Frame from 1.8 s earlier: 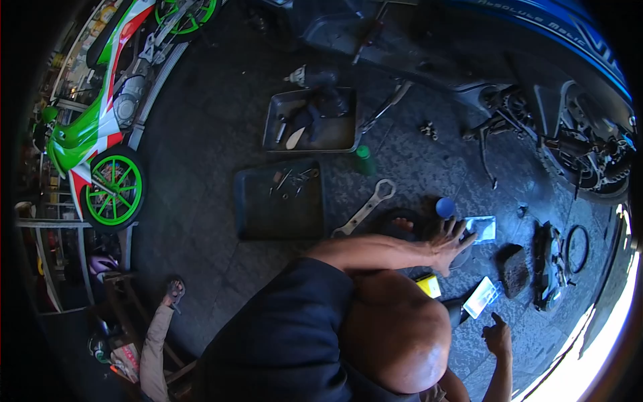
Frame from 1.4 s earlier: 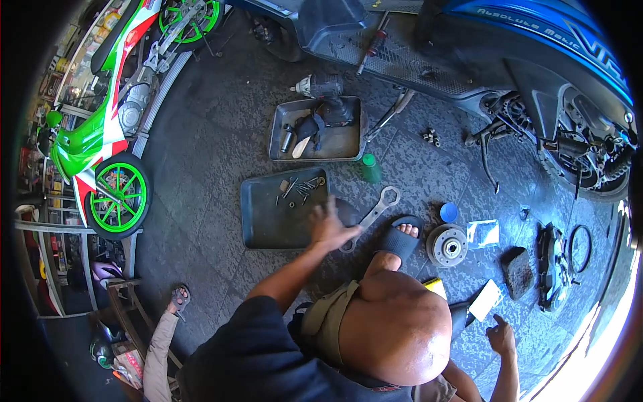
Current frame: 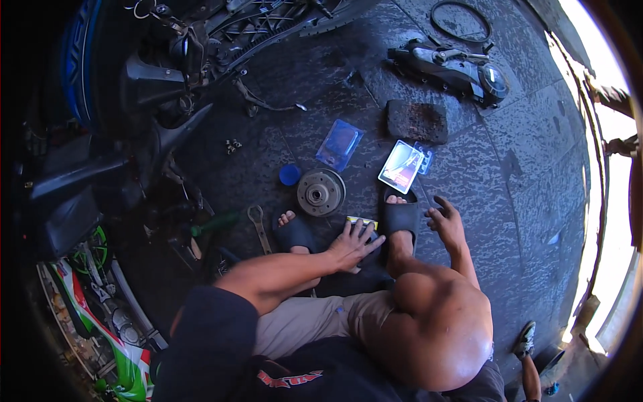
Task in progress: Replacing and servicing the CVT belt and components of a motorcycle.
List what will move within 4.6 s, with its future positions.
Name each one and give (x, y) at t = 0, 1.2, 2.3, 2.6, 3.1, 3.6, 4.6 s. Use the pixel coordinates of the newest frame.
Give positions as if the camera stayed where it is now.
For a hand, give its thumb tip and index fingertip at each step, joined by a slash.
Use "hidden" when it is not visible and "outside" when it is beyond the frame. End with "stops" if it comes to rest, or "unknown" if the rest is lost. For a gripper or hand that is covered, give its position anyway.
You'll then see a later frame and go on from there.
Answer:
silver clutch pulley assembly: (321, 192) (328, 191) (297, 89) (296, 84) (301, 63) (307, 75) (317, 65)
dark clutch bell with holes: (366, 263) (360, 240) stops
black CVT belt with white lettering: hidden (279, 13) (285, 39) (281, 70) (269, 81) (272, 87) (282, 74)
left hand: (358, 271)/(383, 238) (339, 196)/(300, 181) (277, 79)/(284, 88) (266, 72)/(282, 73) (260, 65)/(282, 57) (266, 74)/(295, 71) (266, 58)/(282, 59)
right hand: (431, 209)/(435, 197) (346, 18)/outside (347, 43)/(361, 6) (335, 96)/(349, 47) (326, 92)/(347, 51) (339, 77)/(331, 62) (343, 74)/(361, 62)

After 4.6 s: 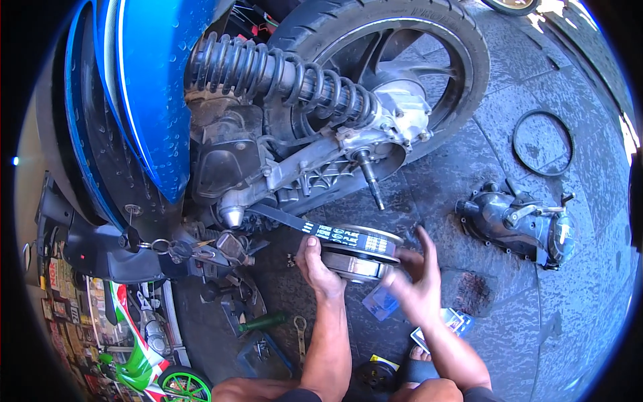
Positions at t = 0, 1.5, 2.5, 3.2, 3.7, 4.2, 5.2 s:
silver clutch pulley assembly: (357, 254) (375, 227) (371, 226) (376, 210) (375, 194) (371, 193) (367, 177)
black CVT belt with white lettering: (332, 233) (329, 212) (333, 212) (332, 203) (330, 196) (327, 195) (329, 176)
left hand: (306, 238)/(324, 237) (323, 221)/(337, 203) (315, 219)/(337, 203) (329, 208)/(350, 207) (332, 200)/(341, 189) (331, 200)/(340, 190) (320, 179)/(333, 174)
right hand: (381, 270)/(414, 233) (400, 256)/(445, 221) (429, 232)/(434, 205) (444, 206)/(440, 192) (441, 178)/(429, 167) (441, 174)/(431, 165) (430, 156)/(449, 132)

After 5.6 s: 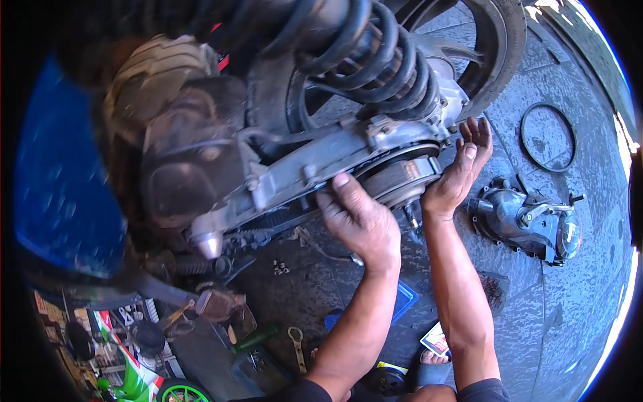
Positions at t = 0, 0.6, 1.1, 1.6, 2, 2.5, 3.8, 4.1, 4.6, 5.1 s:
silver clutch pulley assembly: (400, 179) (376, 215) (376, 215) (376, 215) (376, 215) (376, 215) hidden hidden hidden hidden
dark clutch bell with holes: (389, 381) (389, 381) (389, 381) (389, 381) (361, 372) (314, 400) (405, 194) (388, 190) (389, 195) (389, 195)
black CVT belt with white lettering: (306, 199) hidden hidden hidden hidden (294, 225) stops
left hand: (337, 173)/(342, 172) (348, 363)/(341, 356) (300, 379)/(306, 382) (296, 363)/(300, 363) (326, 355)/(329, 349) (292, 393)/(268, 375) outside outside outside (254, 401)/(258, 397)
right hand: (471, 144)/(484, 121) (516, 230)/(537, 209) (503, 290)/(510, 259) (398, 391)/(384, 364) (361, 385)/(377, 344) (311, 401)/(328, 348) (359, 211)/(468, 172) (361, 212)/(446, 159) (413, 200)/(412, 206) (401, 274)/(409, 261)

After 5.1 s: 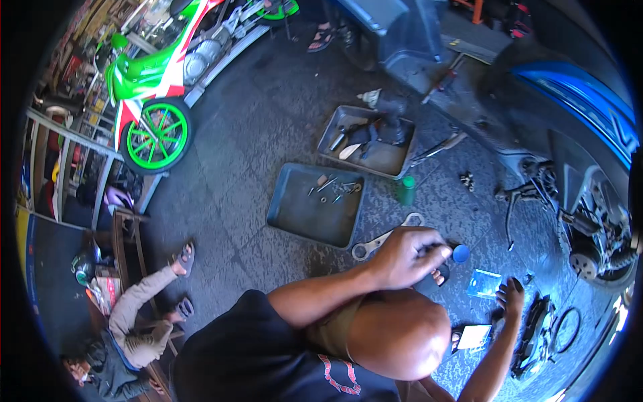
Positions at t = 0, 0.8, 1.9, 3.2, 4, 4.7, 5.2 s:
small steel nut: hidden hidden hidden hidden (558, 263) (572, 261) (573, 268)
small metal washer: (357, 187) (357, 187) (384, 194) (577, 278) hidden hidden hidden
left hand: (442, 255)/(438, 253) (356, 192)/(354, 182) (381, 200)/(380, 195) (527, 366)/(540, 350) (560, 258)/(565, 249) (564, 254)/(565, 248) (562, 265)/(561, 261)
right hand: (510, 279)/(509, 278) (525, 328)/(530, 323) (469, 278)/(469, 274) (572, 271)/(574, 277) (572, 275)/(582, 266) (570, 260)/(573, 260) (571, 268)/(571, 272)

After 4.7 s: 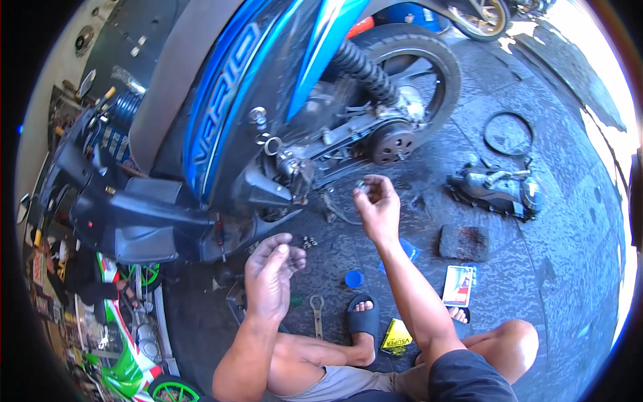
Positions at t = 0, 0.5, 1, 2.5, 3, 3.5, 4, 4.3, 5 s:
small steel nut: (362, 187) (403, 160) (402, 157) hidden (407, 155) (407, 157) (407, 157) (405, 157) (411, 156)
left hand: (284, 247)/(290, 238) (298, 247)/(302, 242) (300, 249)/(306, 244) (306, 251)/(312, 244) (313, 255)/(319, 249) (326, 261)/(329, 255) (336, 271)/(338, 265) (335, 272)/(337, 265) (329, 272)/(331, 264)
right hand: (356, 193)/(364, 183) (400, 164)/(408, 162) (408, 153)/(400, 166) (400, 150)/(414, 153) stops

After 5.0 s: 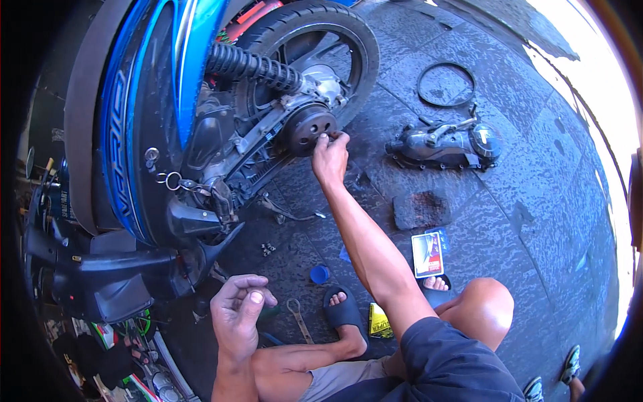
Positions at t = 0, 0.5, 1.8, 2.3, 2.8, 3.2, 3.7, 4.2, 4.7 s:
dark worn block: (422, 210) (422, 210) (414, 209) (394, 83) (360, 112) (344, 133) (316, 171) stops
dark cloth rag: hidden hidden hidden hidden hidden hidden (223, 328) (233, 322) (215, 347)
left hand: (259, 291)/(262, 282) (260, 290)/(263, 280) (269, 291)/(274, 281) (254, 271)/(263, 276) (238, 275)/(252, 275) (257, 380)/(252, 341) (259, 337)/(267, 338) (241, 323)/(239, 325) (247, 352)/(242, 351)
right hand: (322, 135)/(337, 134) (321, 134)/(339, 132) (440, 231)/(428, 190) (401, 106)/(420, 77) (366, 132)/(381, 96) (366, 199)/(352, 174) (413, 278)/(401, 264) (445, 246)/(439, 228) (283, 312)/(291, 319)

